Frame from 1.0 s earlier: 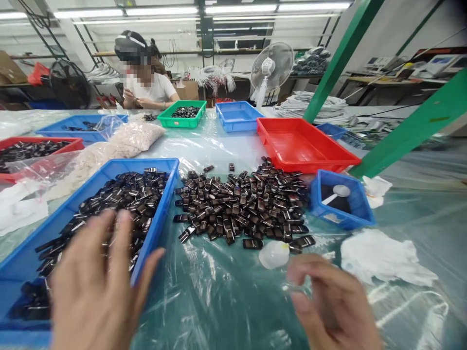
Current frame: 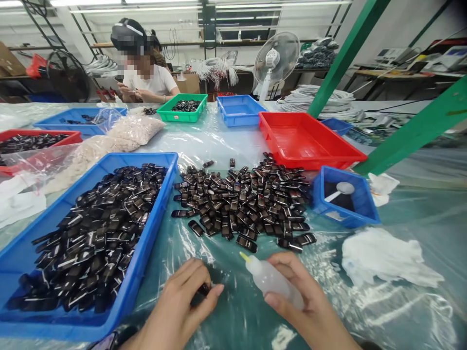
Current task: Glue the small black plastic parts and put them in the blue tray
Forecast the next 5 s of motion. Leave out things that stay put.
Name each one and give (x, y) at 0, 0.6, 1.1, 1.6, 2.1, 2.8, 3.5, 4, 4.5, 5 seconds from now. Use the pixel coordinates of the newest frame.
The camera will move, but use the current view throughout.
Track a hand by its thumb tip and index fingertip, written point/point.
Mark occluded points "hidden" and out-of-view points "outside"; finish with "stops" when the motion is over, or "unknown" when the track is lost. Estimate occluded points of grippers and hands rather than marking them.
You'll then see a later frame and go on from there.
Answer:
translucent glue bottle with yellow nozzle: (273, 281) (276, 295) (273, 299) (269, 295) (271, 297) (270, 296) (271, 297) (271, 297) (278, 274) (278, 253)
small black plastic part: (205, 288) (209, 280) (214, 292) (215, 295) (215, 296) (214, 291) (213, 294) (213, 294) (195, 267) (182, 255)
left hand: (218, 281)/(207, 298) (209, 287)/(222, 274) (216, 294)/(227, 283) (220, 300)/(230, 284) (220, 301)/(229, 286) (216, 300)/(230, 274) (213, 301)/(227, 277) (213, 300)/(225, 278) (195, 270)/(206, 259) (182, 253)/(192, 248)
right hand: (263, 287)/(264, 271) (260, 302)/(258, 278) (259, 316)/(256, 281) (257, 313)/(252, 280) (258, 316)/(252, 281) (256, 315)/(253, 280) (259, 315)/(252, 279) (259, 315)/(252, 279) (271, 281)/(264, 249) (291, 278)/(294, 272)

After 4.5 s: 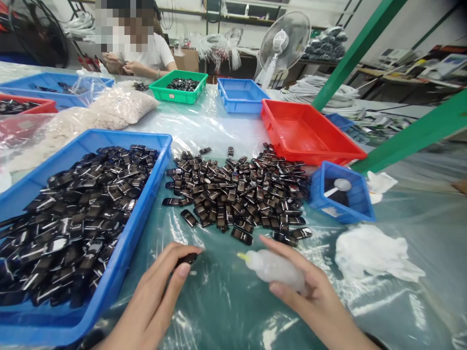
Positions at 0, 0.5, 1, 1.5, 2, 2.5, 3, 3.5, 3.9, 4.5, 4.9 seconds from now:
translucent glue bottle with yellow nozzle: (276, 269) (276, 247) (276, 247) (276, 247) (276, 247) (276, 247) (276, 247) (276, 248) (275, 251) (266, 275) (267, 289)
small black plastic part: (187, 260) (172, 247) (176, 254) (193, 280) (198, 290) (201, 298) (191, 330) hidden hidden hidden hidden
small black plastic part: (189, 218) (189, 218) (189, 218) (189, 218) (189, 218) (189, 218) (189, 218) (187, 220) (197, 250) (200, 283) (198, 271)
left hand: (187, 264)/(199, 251) (173, 245)/(184, 239) (179, 255)/(188, 245) (195, 288)/(210, 267) (200, 297)/(215, 277) (199, 308)/(217, 280) (173, 317)/(193, 286) (206, 244)/(204, 223) (201, 254)/(204, 244) (214, 281)/(205, 296) (201, 280)/(215, 257)
right hand: (268, 276)/(261, 243) (291, 276)/(298, 271) (197, 268)/(188, 268) (215, 274)/(213, 283) (213, 289)/(213, 296) (212, 293)/(215, 285) outside/(223, 323) (270, 249)/(268, 228) (266, 255)/(264, 237) (257, 280)/(256, 250) (254, 294)/(249, 268)

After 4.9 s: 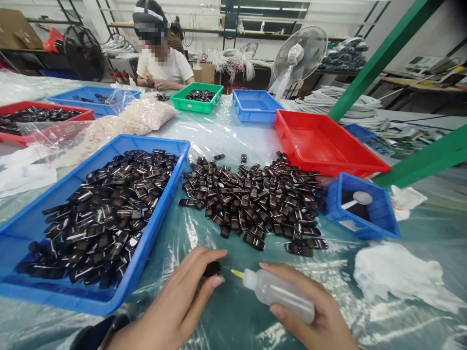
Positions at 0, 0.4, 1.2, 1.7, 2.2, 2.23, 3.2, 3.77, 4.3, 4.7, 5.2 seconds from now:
translucent glue bottle with yellow nozzle: (280, 294) (279, 299) (279, 304) (277, 304) (277, 304) (277, 304) (281, 297) (281, 297) (280, 296) (280, 295) (290, 256)
small black plastic part: (212, 269) (215, 276) (217, 294) (216, 292) (216, 290) (216, 289) (221, 281) (221, 283) (220, 282) (220, 283) (204, 260)
left hand: (215, 277)/(229, 257) (218, 284)/(228, 273) (226, 305)/(234, 293) (225, 301)/(231, 293) (223, 299)/(232, 281) (224, 299)/(232, 281) (217, 287)/(233, 274) (218, 289)/(233, 276) (218, 291)/(232, 274) (219, 292)/(233, 277) (207, 265)/(211, 252)
right hand: (267, 298)/(262, 270) (265, 305)/(260, 275) (266, 331)/(258, 282) (262, 330)/(256, 282) (264, 330)/(256, 281) (264, 329)/(256, 280) (269, 315)/(262, 273) (268, 316)/(260, 269) (269, 316)/(262, 269) (267, 316)/(260, 270) (283, 262)/(283, 244)

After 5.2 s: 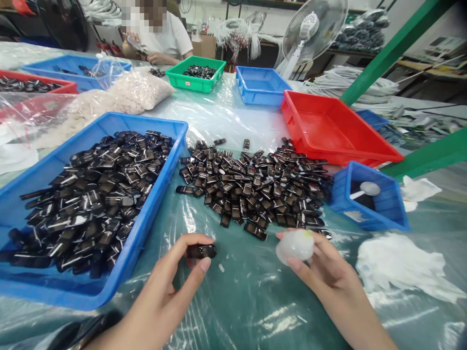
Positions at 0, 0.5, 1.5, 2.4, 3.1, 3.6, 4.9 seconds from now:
translucent glue bottle with yellow nozzle: (295, 247) (289, 252) (289, 252) (289, 252) (288, 255) (285, 255) (280, 273)
small black plastic part: (202, 251) (201, 249) (216, 277) hidden hidden hidden hidden
small black plastic part: hidden hidden hidden hidden hidden (205, 225) (215, 258)
left hand: (205, 256)/(210, 243) (205, 250)/(209, 240) (219, 280)/(230, 273) (191, 225)/(191, 196) (224, 226)/(205, 196) (220, 236)/(210, 215) (215, 257)/(229, 266)
right hand: (286, 253)/(287, 235) (255, 303)/(239, 305) (233, 277)/(234, 281) (295, 320)/(307, 326) (278, 256)/(277, 234) (274, 257)/(272, 237) (273, 272)/(275, 247)

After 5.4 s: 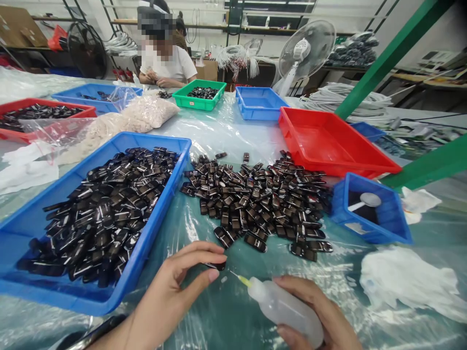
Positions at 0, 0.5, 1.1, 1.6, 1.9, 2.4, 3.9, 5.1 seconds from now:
translucent glue bottle with yellow nozzle: (283, 295) (289, 308) (289, 315) (286, 311) (284, 310) (283, 309) (284, 304) (284, 304)
small black plastic part: (215, 264) (214, 273) (219, 282) (219, 284) stops
left hand: (217, 267)/(229, 264) (217, 277)/(228, 260) (219, 288)/(230, 257) (218, 293)/(227, 256) (219, 296)/(229, 260) (219, 297)/(231, 268) (219, 286)/(232, 272) (221, 294)/(231, 277)

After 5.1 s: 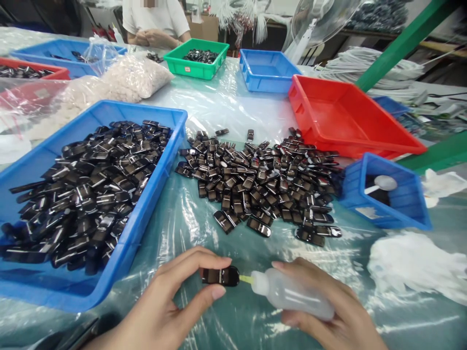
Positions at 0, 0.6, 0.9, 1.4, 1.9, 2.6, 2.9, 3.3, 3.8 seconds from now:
translucent glue bottle with yellow nozzle: (293, 295) (296, 250) (298, 250) (298, 250) (298, 250) (298, 250) (297, 250) (289, 250) (299, 258)
small black plastic part: (220, 276) (200, 239) (200, 240) (204, 251) (215, 276) hidden hidden hidden hidden
small black plastic part: (224, 222) (224, 222) (224, 222) (224, 222) (224, 222) (224, 222) (225, 226) (231, 251) (213, 252)
left hand: (221, 283)/(234, 266) (201, 241)/(206, 231) (202, 243)/(207, 232) (207, 255)/(214, 242) (216, 279)/(226, 266) (150, 229)/(153, 184) (231, 237)/(226, 214) (241, 254)/(247, 252) (225, 249)/(234, 266)
right hand: (276, 309)/(274, 269) (298, 259)/(313, 236) (262, 295)/(238, 289) (234, 261)/(227, 267) (239, 278)/(237, 277) unknown

